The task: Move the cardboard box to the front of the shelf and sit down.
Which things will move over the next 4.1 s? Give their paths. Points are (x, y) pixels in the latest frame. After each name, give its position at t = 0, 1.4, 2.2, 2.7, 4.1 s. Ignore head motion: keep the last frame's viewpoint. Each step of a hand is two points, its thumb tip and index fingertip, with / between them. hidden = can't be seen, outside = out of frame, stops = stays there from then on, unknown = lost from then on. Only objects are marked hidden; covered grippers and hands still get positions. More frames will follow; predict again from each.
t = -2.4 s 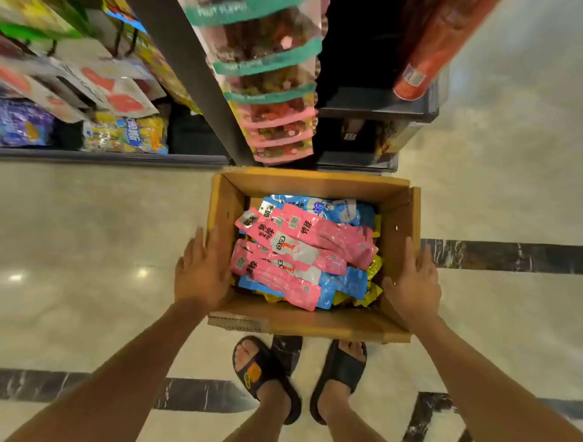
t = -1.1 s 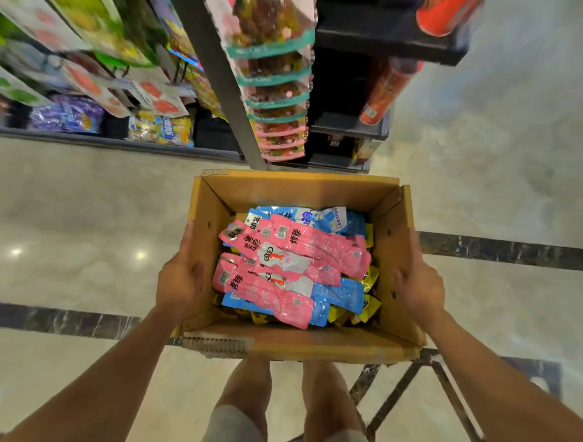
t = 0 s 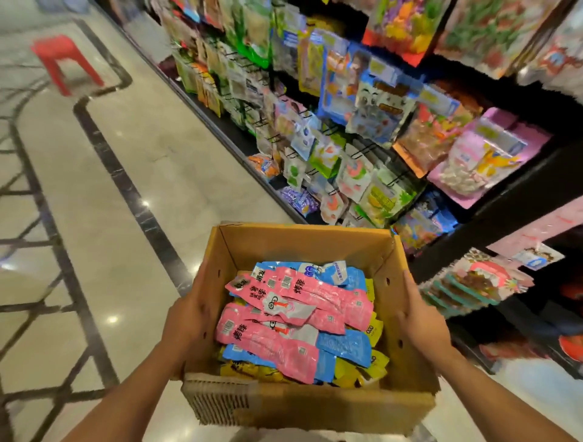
open brown cardboard box: (308, 324) (119, 130) (67, 54) (53, 11) outside
long pink snack packet: (322, 295) (116, 111) (69, 40) outside outside
long pink snack packet: (283, 305) (92, 131) (48, 52) (36, 8) outside
long pink snack packet: (271, 346) (101, 153) (50, 67) (40, 21) outside
left hand: (212, 297)/(206, 272) (30, 163)/outside outside outside outside
right hand: (402, 314)/(412, 269) (177, 102)/(159, 71) (125, 44)/(113, 15) (103, 4)/outside outside

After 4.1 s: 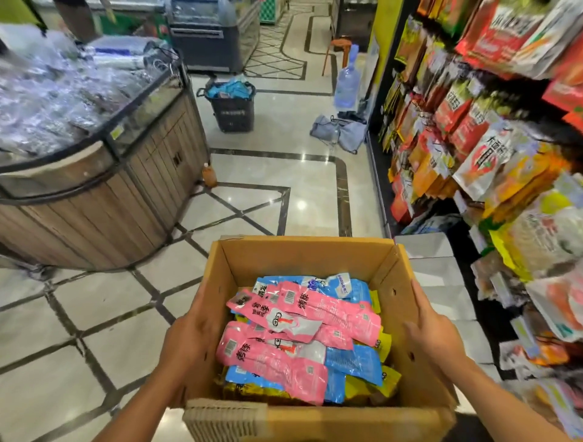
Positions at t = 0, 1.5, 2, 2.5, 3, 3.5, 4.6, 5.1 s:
open brown cardboard box: (312, 339) (367, 197) (359, 176) (375, 206) (376, 240) (368, 266) (358, 272) (353, 269)
long pink snack packet: (330, 311) (390, 171) (378, 151) (399, 182) (399, 224) (388, 256) (366, 261) (358, 259)
long pink snack packet: (287, 322) (359, 189) (362, 165) (377, 197) (378, 231) (371, 258) (362, 263) (356, 262)
long pink snack packet: (275, 367) (342, 183) (342, 152) (357, 186) (362, 219) (357, 247) (345, 253) (340, 250)
right hand: (409, 325)/(416, 277) (427, 216)/(451, 189) (389, 186)/(417, 170) (404, 228)/(437, 218) (399, 269)/(429, 267) (380, 299)/(406, 299) (366, 305)/(387, 306) (363, 301)/(386, 299)

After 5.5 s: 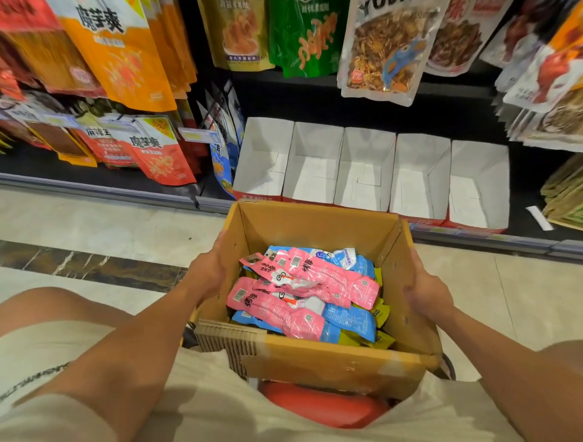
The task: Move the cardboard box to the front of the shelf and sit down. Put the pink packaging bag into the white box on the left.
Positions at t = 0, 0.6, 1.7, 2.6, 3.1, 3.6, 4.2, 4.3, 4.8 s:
open brown cardboard box: (317, 293) (315, 279) stops
long pink snack packet: (332, 277) (332, 245) (333, 268) (324, 255) (337, 232) (354, 193) (358, 191) (350, 180) (324, 146)
long pink snack packet: (291, 281) (295, 258) (287, 256) (287, 256) (285, 259) (284, 259) (271, 249) (273, 246) (269, 180)
long pink snack packet: (277, 310) (281, 286) (284, 292) stops
left hand: (221, 262)/(220, 226) (231, 243)/(227, 210) (249, 199)/(262, 176) (247, 242)/(256, 231) (266, 240)/(268, 232) (279, 241)/(274, 243) (275, 237)/(272, 236) (277, 233)/(275, 232) (278, 157)/(275, 155)
right hand: (405, 287)/(415, 244) (403, 268)/(412, 230) (375, 196)/(376, 174) (334, 255)/(334, 240) (335, 237)/(337, 236) (353, 204)/(351, 194) (356, 198)/(355, 190) (346, 191)/(346, 180) (314, 153)/(312, 152)

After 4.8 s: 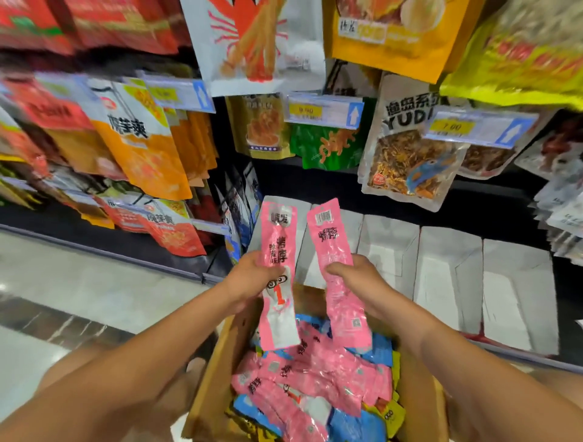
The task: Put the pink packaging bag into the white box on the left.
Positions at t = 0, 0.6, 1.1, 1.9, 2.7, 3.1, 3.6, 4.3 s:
long pink snack packet: (338, 273) (332, 248) (303, 234) (271, 237) (270, 244) (270, 232) (268, 238) (264, 247)
long pink snack packet: (278, 276) (306, 259) (285, 244) (228, 198) (231, 200) (241, 207) (263, 211) (286, 238)
left hand: (287, 268)/(284, 262) (305, 238)/(310, 236) (295, 225)/(298, 219) (221, 182)/(227, 176) (224, 184)/(229, 178) (233, 192)/(241, 186) (254, 197)/(261, 191) (262, 284)/(259, 266)
right hand: (327, 271)/(325, 268) (332, 217)/(315, 220) (308, 236)/(305, 236) (278, 242)/(274, 242) (261, 262)/(259, 255) (270, 240)/(258, 242) (266, 210)/(265, 217) (293, 243)/(288, 240)

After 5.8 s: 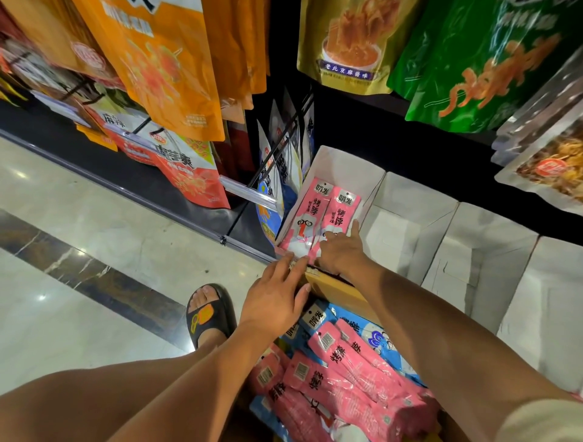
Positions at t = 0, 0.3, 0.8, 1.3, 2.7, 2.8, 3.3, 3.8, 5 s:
long pink snack packet: (335, 223) (335, 223) (342, 235) stops
long pink snack packet: (378, 357) (378, 357) (378, 357) (352, 348) (335, 329) (329, 328) (266, 300) (264, 296) (310, 267)
long pink snack packet: (290, 406) (290, 406) (290, 406) (290, 406) (290, 406) (290, 406) (310, 415) (325, 391) (459, 373)
left hand: (306, 284)/(302, 257) (306, 284)/(303, 258) (307, 290)/(303, 260) (311, 348)/(312, 326) (340, 375)/(340, 366) (331, 368)/(330, 362) (260, 328)/(264, 321) (255, 325)/(257, 315) (323, 308)/(329, 292)
right hand: (320, 258)/(322, 242) (313, 258)/(321, 242) (346, 264)/(348, 254) (365, 393)/(359, 373) (357, 386)/(346, 388) (353, 383)/(344, 383) (303, 438)/(316, 416) (349, 412)/(335, 387) (399, 379)/(426, 365)

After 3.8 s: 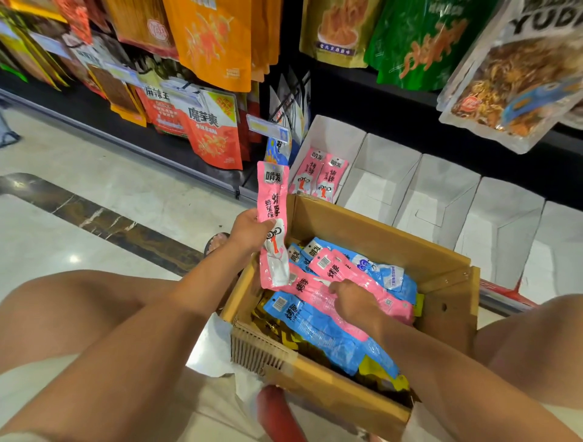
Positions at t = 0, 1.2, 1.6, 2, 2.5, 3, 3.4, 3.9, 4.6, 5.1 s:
long pink snack packet: (273, 225) (312, 180) (338, 170) (363, 157) (357, 160) (321, 126) (292, 109) (289, 111) (298, 102) (332, 132)
long pink snack packet: (323, 301) (404, 192) (435, 156) (429, 143) (424, 124) (387, 122) (330, 142) (312, 139) (319, 135) hidden
left hand: (272, 221)/(273, 217) (324, 167)/(327, 161) (357, 149)/(362, 140) (402, 139)/(395, 134) (388, 140)/(391, 132) (335, 98)/(337, 92) (300, 85)/(302, 77) (290, 84)/(296, 76) (304, 84)/(307, 76) (347, 120)/(349, 115)
right hand: (342, 300)/(331, 288) (371, 207)/(388, 202) (409, 182)/(407, 174) (407, 167)/(407, 154) (410, 154)/(404, 147) (383, 150)/(384, 149) (337, 165)/(336, 160) (309, 174)/(310, 168) (357, 185)/(360, 181) (389, 208)/(393, 208)

